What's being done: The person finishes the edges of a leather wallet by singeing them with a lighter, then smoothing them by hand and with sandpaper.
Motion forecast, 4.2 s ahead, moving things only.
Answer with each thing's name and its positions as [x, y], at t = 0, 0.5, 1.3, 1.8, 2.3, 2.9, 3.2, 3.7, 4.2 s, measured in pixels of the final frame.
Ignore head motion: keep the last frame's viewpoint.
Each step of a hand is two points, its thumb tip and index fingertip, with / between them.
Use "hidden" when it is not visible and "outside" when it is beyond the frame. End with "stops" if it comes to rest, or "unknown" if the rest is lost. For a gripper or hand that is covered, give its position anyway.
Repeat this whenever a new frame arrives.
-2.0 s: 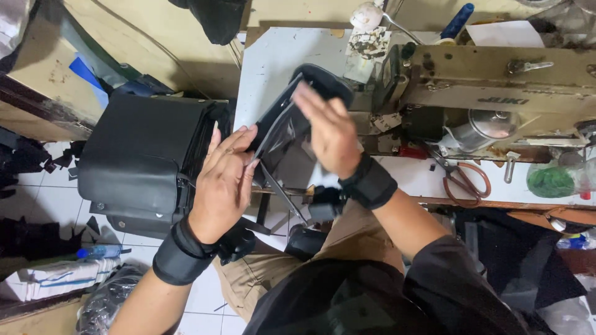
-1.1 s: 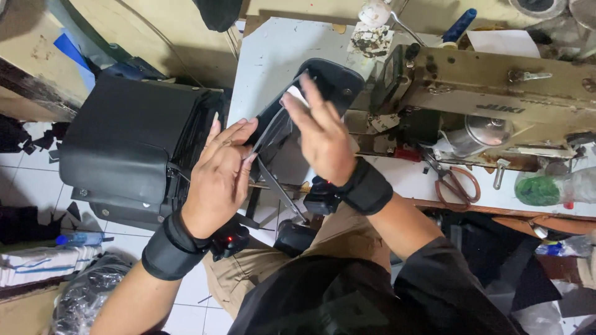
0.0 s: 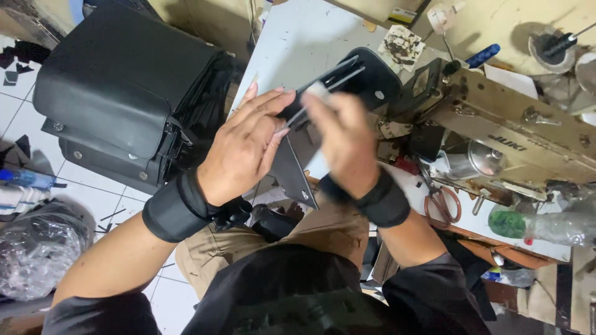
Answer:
black leather wallet: [312, 116] [306, 113] [322, 102] [319, 99] [315, 102] [321, 105] [317, 103] [333, 102] [328, 93]
folded sandpaper strip: [318, 92] [319, 92] [344, 69] [343, 60] [333, 72] [358, 59] [376, 86] [369, 151] [371, 148]
left hand: [284, 133]/[280, 125] [282, 127]/[279, 122] [274, 122]/[277, 115] [271, 122]/[273, 117] [273, 125]/[275, 120] [279, 122]/[282, 115] [284, 132]/[281, 111] [281, 100]/[282, 106] [266, 108]/[283, 96]
right hand: [334, 113]/[319, 85] [320, 119]/[306, 92] [353, 100]/[344, 64] [356, 90]/[346, 59] [348, 102]/[337, 69] [366, 94]/[355, 59] [377, 102]/[374, 79] [378, 167]/[375, 139] [408, 171]/[410, 146]

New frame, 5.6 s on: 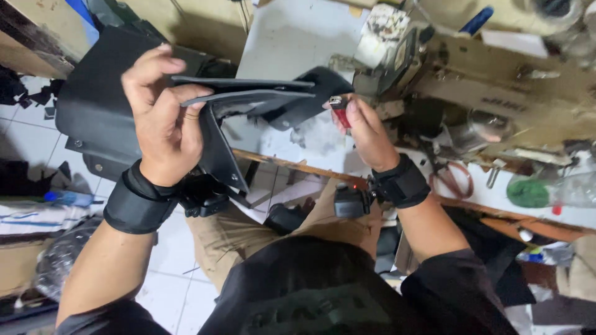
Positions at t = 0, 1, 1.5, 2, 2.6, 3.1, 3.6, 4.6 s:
black leather wallet: [250, 102] [268, 107] [274, 106] [280, 108] [282, 109] [280, 114] [272, 119] [266, 120]
red lighter: [340, 114] [342, 121] [346, 120] [349, 122] [347, 118] [354, 108] [342, 104] [343, 100]
left hand: [200, 93]/[205, 95] [220, 90]/[228, 95] [229, 94]/[237, 98] [234, 93]/[245, 97] [236, 98]/[245, 102] [238, 122]/[240, 121] [245, 148]/[238, 141] [232, 154]/[211, 128]
right hand: [352, 101]/[328, 107] [346, 107]/[342, 130] [352, 103]/[350, 127] [357, 109]/[350, 124] [353, 105]/[348, 120] [339, 105]/[341, 97] [326, 97]/[332, 92] [328, 94]/[333, 88]

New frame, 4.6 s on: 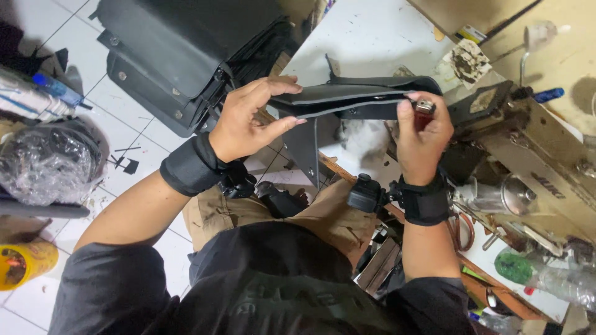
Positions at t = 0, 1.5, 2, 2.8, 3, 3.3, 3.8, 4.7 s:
black leather wallet: [340, 102] [298, 82] [293, 72] [285, 90] [287, 90] [288, 85] [353, 94] [362, 89]
red lighter: [423, 114] [406, 115] [364, 139] [362, 144] [359, 145] [352, 146] [344, 116] [430, 121]
left hand: [299, 123]/[293, 88] [256, 43]/[263, 36] [232, 33]/[240, 34] [232, 69]/[246, 64] [250, 90]/[255, 74] [242, 94]/[252, 67] [290, 103]/[289, 94] [300, 99]/[297, 86]
right hand: [404, 102]/[410, 99] [390, 109]/[397, 95] [351, 133]/[348, 125] [354, 133]/[355, 124] [353, 133]/[355, 124] [346, 133]/[350, 122] [358, 113]/[357, 89] [428, 106]/[431, 91]

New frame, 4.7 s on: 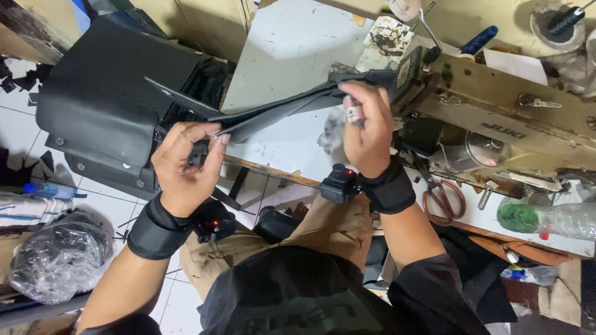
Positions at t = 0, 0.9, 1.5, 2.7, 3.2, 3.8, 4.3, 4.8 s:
black leather wallet: [277, 107] [277, 114] [276, 117] [272, 98] [284, 101] [294, 93] [297, 100] [298, 105]
red lighter: [355, 114] [380, 101] [379, 105] [417, 122] [421, 157] hidden hidden hidden
folded sandpaper strip: [382, 140] [382, 140] [382, 140] [382, 140] [382, 140] [393, 134] [382, 133] [354, 112]
left hand: [224, 136]/[214, 126] [231, 142]/[217, 128] [234, 143]/[221, 125] [220, 113]/[222, 101] [240, 130]/[242, 115] [260, 140]/[261, 107] [265, 159]/[271, 117] [277, 129]/[275, 124]
right hand: [348, 100]/[345, 87] [358, 98]/[356, 81] [359, 100]/[357, 83] [404, 121]/[404, 111] [418, 164]/[427, 147] [389, 161]/[390, 149] [382, 145]/[387, 127] [353, 123]/[356, 109]

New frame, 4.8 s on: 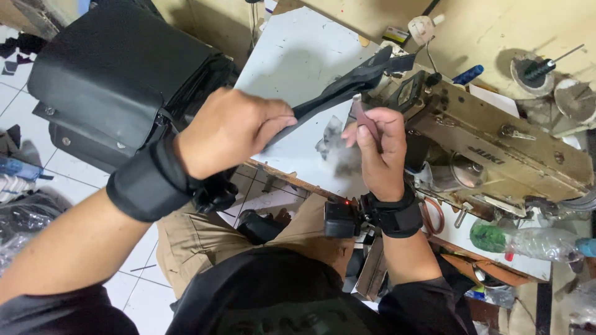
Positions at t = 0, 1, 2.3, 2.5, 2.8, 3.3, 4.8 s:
black leather wallet: [317, 104] [318, 107] [319, 102] [310, 104] [312, 100] [306, 104] [307, 96]
folded sandpaper strip: [364, 118] [318, 119] [362, 85] [329, 95] [354, 78] [335, 93] [326, 89]
left hand: [295, 125]/[292, 120] [290, 122]/[293, 121] [280, 115]/[278, 115] [278, 113]/[274, 114] [277, 107]/[274, 108] [279, 109]/[270, 113] [288, 99]/[279, 103]
right hand: [360, 129]/[364, 117] [337, 138]/[326, 112] [361, 109]/[360, 81] [335, 115]/[336, 90] [340, 108]/[343, 78] [335, 126]/[329, 95] [328, 122]/[319, 95]

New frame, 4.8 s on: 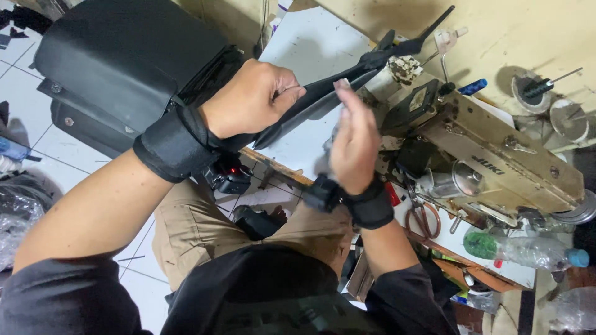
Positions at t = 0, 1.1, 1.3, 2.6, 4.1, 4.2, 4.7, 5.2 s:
black leather wallet: [321, 93] [317, 98] [314, 94] [307, 86] [314, 87] [316, 91] [318, 89] [312, 91]
folded sandpaper strip: [343, 87] [299, 112] [282, 127] [291, 106] [355, 112] [359, 112] [365, 103] [343, 81]
left hand: [303, 95]/[293, 98] [303, 92]/[288, 101] [302, 87]/[286, 96] [275, 124]/[275, 99] [267, 111]/[281, 101] [262, 107]/[279, 97] [263, 108]/[278, 94] [269, 106]/[278, 94]
right hand: [339, 121]/[332, 93] [306, 131]/[298, 116] [297, 137]/[290, 121] [303, 117]/[292, 105] [352, 120]/[361, 89] [355, 119]/[367, 85] [364, 108]/[373, 103] [341, 99]/[338, 69]

